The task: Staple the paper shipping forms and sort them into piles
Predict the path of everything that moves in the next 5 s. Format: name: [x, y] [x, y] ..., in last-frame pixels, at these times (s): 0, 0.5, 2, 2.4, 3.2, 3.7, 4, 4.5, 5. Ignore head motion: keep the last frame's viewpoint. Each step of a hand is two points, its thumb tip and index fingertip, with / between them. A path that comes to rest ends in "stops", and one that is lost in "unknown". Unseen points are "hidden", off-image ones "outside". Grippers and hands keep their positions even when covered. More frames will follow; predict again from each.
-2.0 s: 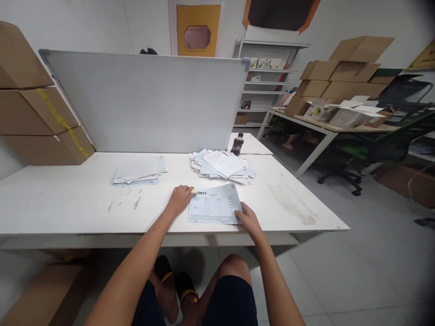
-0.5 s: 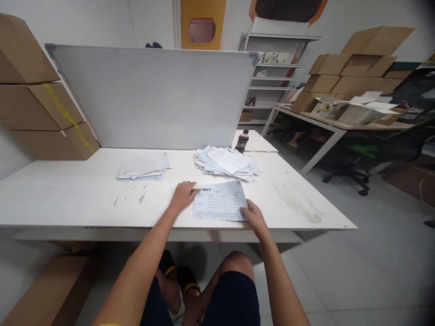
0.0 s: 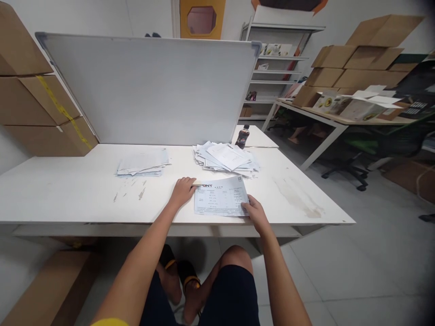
cream stapler: [192, 185] [193, 184] [192, 185] [192, 184] [193, 185] [191, 185] [190, 186] [189, 190] [189, 205]
light blue printed forms: [221, 197] [222, 197] [225, 197] [225, 197] [223, 197] [221, 199] [241, 184] [229, 162] [231, 161]
left hand: [195, 186]/[197, 181] [195, 186]/[196, 181] [194, 186]/[197, 181] [195, 186]/[197, 180] [197, 187]/[200, 184] [197, 189]/[200, 187] [193, 187]/[195, 179] [193, 190]/[191, 189] [191, 200]/[190, 203]
right hand: [242, 203]/[238, 197] [244, 203]/[240, 197] [247, 203]/[244, 197] [247, 203]/[243, 197] [244, 203]/[240, 197] [244, 204]/[240, 199] [257, 201]/[256, 196] [236, 172]/[247, 167] [229, 192]/[235, 185]

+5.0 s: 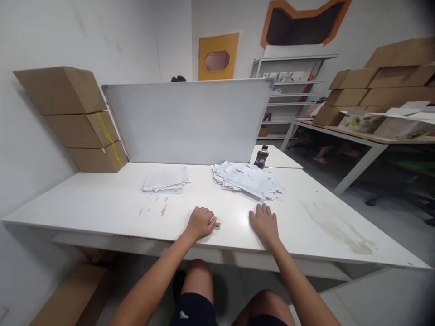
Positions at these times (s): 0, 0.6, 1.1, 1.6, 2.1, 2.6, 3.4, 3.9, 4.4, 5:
white letterhead forms: [167, 177] [167, 177] [167, 177] [183, 184] [207, 193] [207, 188] [211, 183] [213, 187] [208, 182] [206, 196]
left hand: [212, 217]/[211, 220] [183, 182]/[185, 180] [185, 182]/[184, 180] [165, 188]/[160, 185] [189, 192]/[189, 189] [189, 190]/[187, 188] [191, 188]/[191, 189] [193, 190]/[190, 183] [189, 190]/[190, 184] [184, 188]/[185, 186]

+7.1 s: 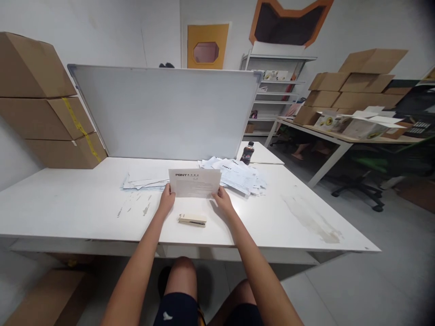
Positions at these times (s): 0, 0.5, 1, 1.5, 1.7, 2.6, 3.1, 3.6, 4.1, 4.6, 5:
white letterhead forms: [194, 183] [197, 182] [223, 183] [229, 243] [236, 246] [226, 237] [229, 242] [231, 244] [245, 245] [244, 175] [238, 180]
left hand: [174, 193]/[176, 187] [177, 190]/[177, 192] [175, 192]/[177, 191] [197, 219]/[196, 215] [196, 218]/[195, 216] [196, 215]/[195, 212] [196, 217]/[198, 208] [195, 218]/[202, 211] [194, 218]/[198, 206] [185, 205]/[191, 204] [174, 186]/[172, 177]
right hand: [213, 193]/[213, 188] [216, 192]/[213, 188] [233, 204]/[232, 202] [258, 265]/[251, 249] [267, 266]/[260, 250] [259, 244]/[256, 229] [211, 225]/[203, 218] [206, 221]/[201, 218] [251, 267]/[233, 243] [230, 179]/[232, 174] [222, 183]/[226, 178]

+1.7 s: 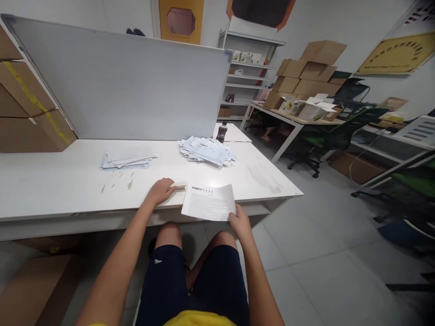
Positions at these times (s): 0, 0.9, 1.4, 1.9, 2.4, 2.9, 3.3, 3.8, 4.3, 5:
white letterhead forms: [209, 202] [201, 197] [203, 197] [204, 198] [215, 199] [216, 149] [211, 155] [213, 151] stops
white forms with printed table: hidden hidden hidden hidden hidden [130, 155] [134, 157] [168, 158] [178, 160] [212, 173]
left hand: [176, 187]/[176, 187] [176, 185]/[176, 184] [176, 187]/[178, 180] [175, 188]/[181, 182] [175, 188]/[178, 179] [166, 178]/[172, 178] [155, 164]/[152, 156] [162, 164]/[165, 163] [175, 166]/[180, 166] [147, 178]/[152, 173]
right hand: [231, 213]/[227, 204] [226, 199]/[225, 190] [190, 191]/[182, 186] [185, 188]/[181, 187] [220, 216]/[207, 202] [205, 155]/[207, 151] [199, 159]/[202, 155] [187, 161]/[185, 161] [183, 158]/[182, 158] [222, 178]/[221, 171]

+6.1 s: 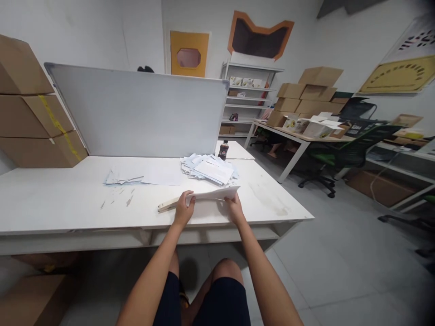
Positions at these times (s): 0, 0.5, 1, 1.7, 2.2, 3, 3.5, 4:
white forms with printed table: [213, 193] [212, 199] [203, 216] [208, 209] [207, 212] [207, 214] [207, 213] [206, 210]
left hand: [192, 196]/[192, 194] [190, 207]/[195, 204] [174, 235]/[184, 226] [177, 200]/[178, 195] [177, 200]/[177, 195] [185, 212]/[184, 195] stops
right hand: [227, 196]/[228, 189] [228, 197]/[225, 194] [223, 203]/[217, 203] [226, 202]/[219, 198] stops

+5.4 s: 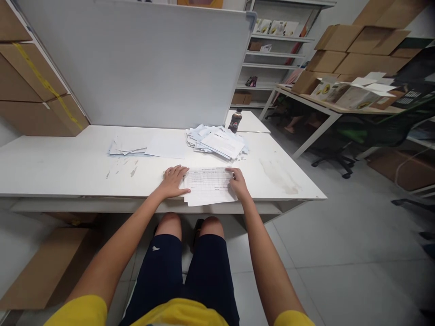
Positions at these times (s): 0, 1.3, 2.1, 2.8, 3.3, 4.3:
white forms with printed table: [209, 186] [207, 190] [208, 189] [208, 189] [218, 147] [218, 151]
plain white paper sheets: [165, 148] [165, 148] [165, 148] [165, 148] [165, 148] [151, 152]
left hand: [189, 190]/[189, 169] [185, 182]/[182, 164] [184, 180]/[184, 166] [181, 179]/[182, 166] [181, 179]/[179, 166] [184, 182]/[179, 168]
right hand: [232, 182]/[225, 170] [228, 182]/[221, 168] [226, 183]/[222, 167] [226, 181]/[221, 169] [227, 144]/[230, 132] [142, 157]/[140, 156]

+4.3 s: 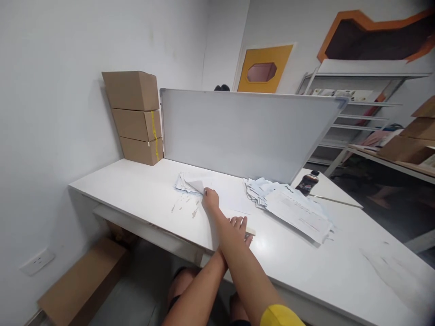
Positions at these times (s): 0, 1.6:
right hand: [207, 193]/[204, 190] [201, 207]/[204, 194]

